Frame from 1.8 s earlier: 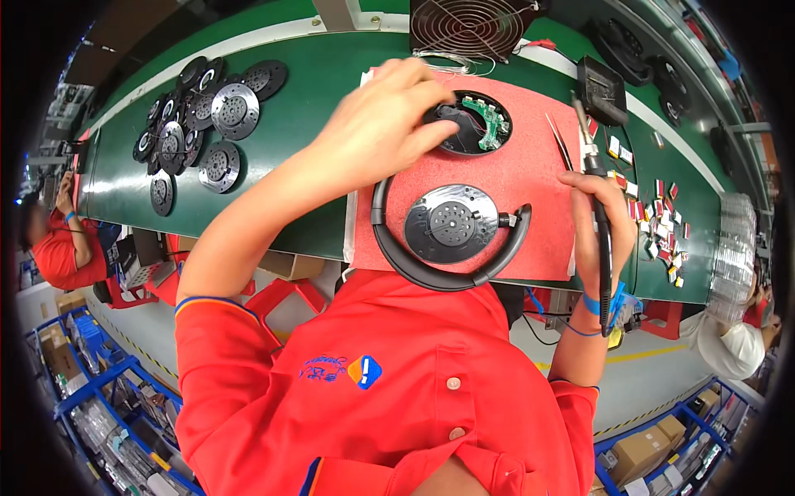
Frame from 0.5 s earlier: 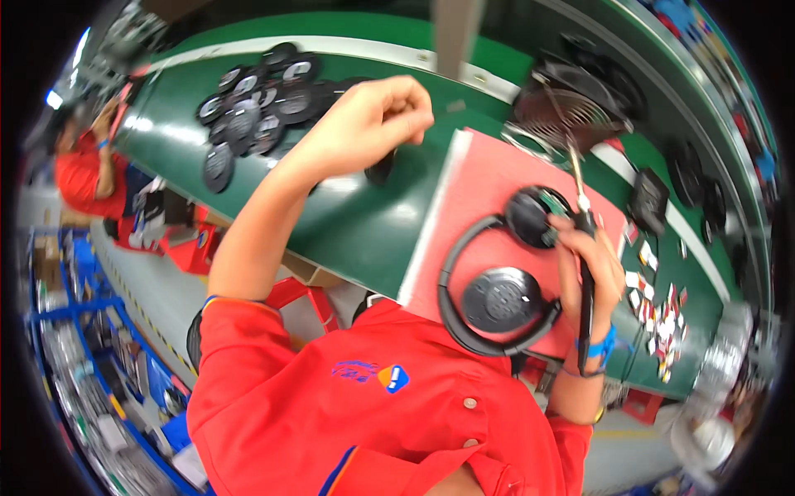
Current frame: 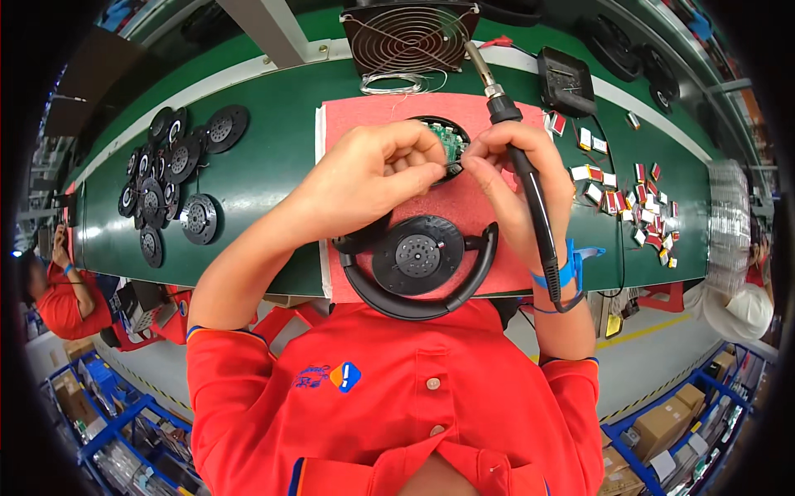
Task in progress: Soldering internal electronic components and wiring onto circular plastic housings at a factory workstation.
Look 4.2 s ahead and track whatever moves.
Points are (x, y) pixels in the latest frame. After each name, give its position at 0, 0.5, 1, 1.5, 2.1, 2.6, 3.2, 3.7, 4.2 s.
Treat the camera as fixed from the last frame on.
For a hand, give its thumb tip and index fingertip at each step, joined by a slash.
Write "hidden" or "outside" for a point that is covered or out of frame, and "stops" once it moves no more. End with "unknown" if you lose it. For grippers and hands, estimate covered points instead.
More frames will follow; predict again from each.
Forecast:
black soldering iron: (517, 151) (494, 153) (566, 132) (538, 195) (565, 163) (549, 164) (526, 154) stops
metal tweezers: (525, 150) (525, 150) (525, 150) (525, 150) (525, 150) (522, 157) (477, 150) (474, 148) (470, 147)
round black speaker plate: (361, 224) (356, 214) (348, 200) (348, 202) (350, 199) (349, 193) stops
left hand: (439, 174)/(432, 174) (447, 152)/(450, 151) (434, 132)/(436, 127) (430, 140)/(431, 135) (429, 132)/(431, 127) (425, 128)/(430, 131) stops
right hand: (470, 165)/(485, 138) (453, 171)/(463, 145) (533, 149)/(540, 119) (540, 179)/(524, 185) (584, 188)/(551, 141) (529, 157)/(527, 152) (488, 158)/(500, 151) unknown

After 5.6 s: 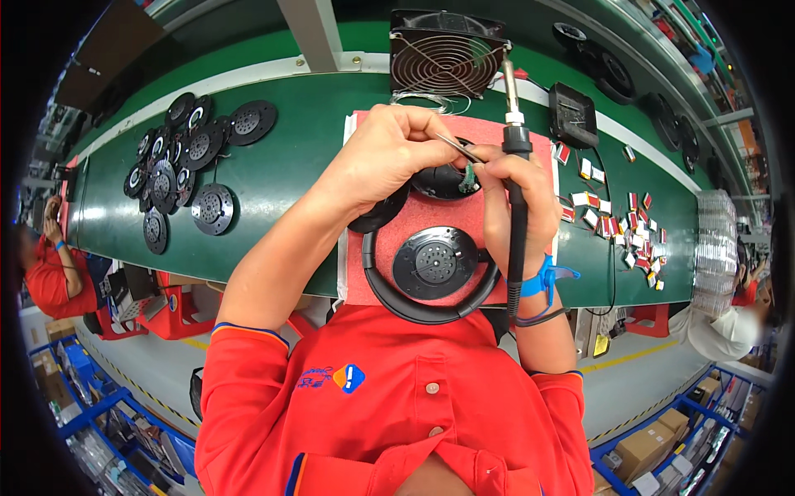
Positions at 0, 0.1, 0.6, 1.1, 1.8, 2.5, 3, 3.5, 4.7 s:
black soldering iron: (517, 180) (515, 183) (564, 203) (530, 175) (555, 178) (542, 219) stops
metal tweezers: (467, 153) (468, 154) hidden hidden (517, 215) stops
round black speaker plate: (376, 203) (377, 203) (376, 198) (377, 201) (377, 204) (370, 201) (364, 196) (363, 195) (375, 200)
right hand: (483, 166)/(494, 162) (484, 169)/(492, 165) (547, 188)/(552, 178) (483, 167)/(501, 148) (529, 168)/(533, 156) (545, 207)/(527, 208) (529, 196)/(519, 205) (525, 197)/(517, 204) (532, 197)/(521, 208)

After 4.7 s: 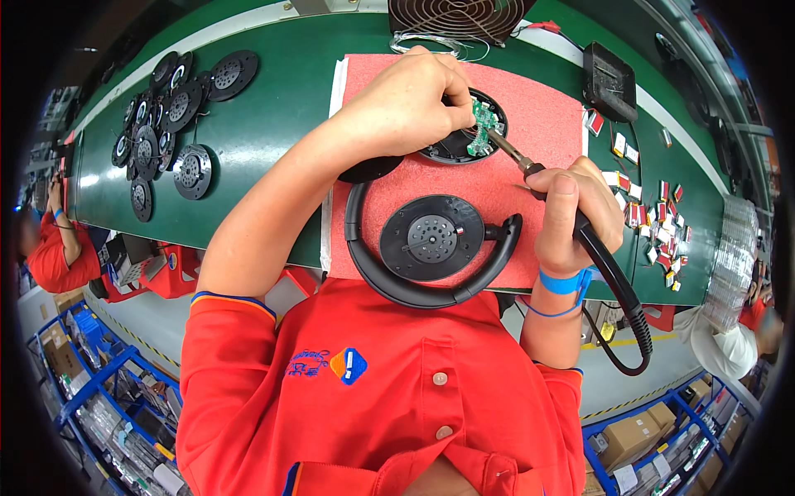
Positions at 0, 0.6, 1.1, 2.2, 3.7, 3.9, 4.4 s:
round black speaker plate: (369, 156) (369, 156) (369, 156) (367, 154) (349, 134) stops

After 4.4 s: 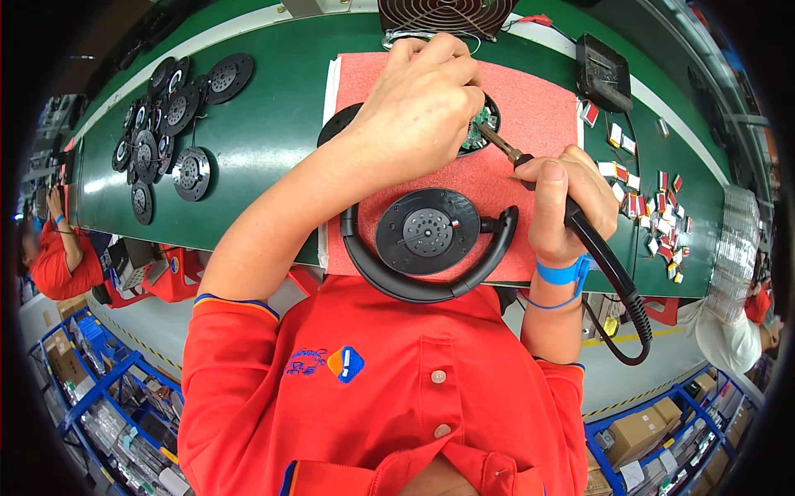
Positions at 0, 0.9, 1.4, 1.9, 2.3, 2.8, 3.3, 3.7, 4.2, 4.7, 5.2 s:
black soldering iron: (550, 190) (612, 124) (614, 140) (584, 129) (572, 138) (602, 153) (557, 196) (553, 196) (551, 196) (558, 197) (556, 200)
small red and silver battery: (589, 113) (590, 115) (570, 117) (539, 109) hidden hidden hidden hidden hidden hidden hidden
left hand: (460, 114)/(461, 109) (460, 112)/(466, 107) (491, 119)/(499, 89) (487, 103)/(488, 104) (469, 121)/(465, 119) (450, 126)/(447, 126) (455, 128)/(454, 124) (456, 126)/(455, 125) (456, 128)/(456, 124) (456, 128)/(456, 124) (448, 128)/(448, 125)
right hand: (549, 161)/(532, 169) (593, 125)/(605, 108) (573, 129)/(589, 120) (513, 121)/(552, 101) (517, 130)/(545, 111) (618, 216)/(588, 136) (564, 185)/(537, 186) (569, 183)/(530, 181) (564, 179)/(529, 181) (580, 185)/(539, 187) (572, 186)/(534, 185)

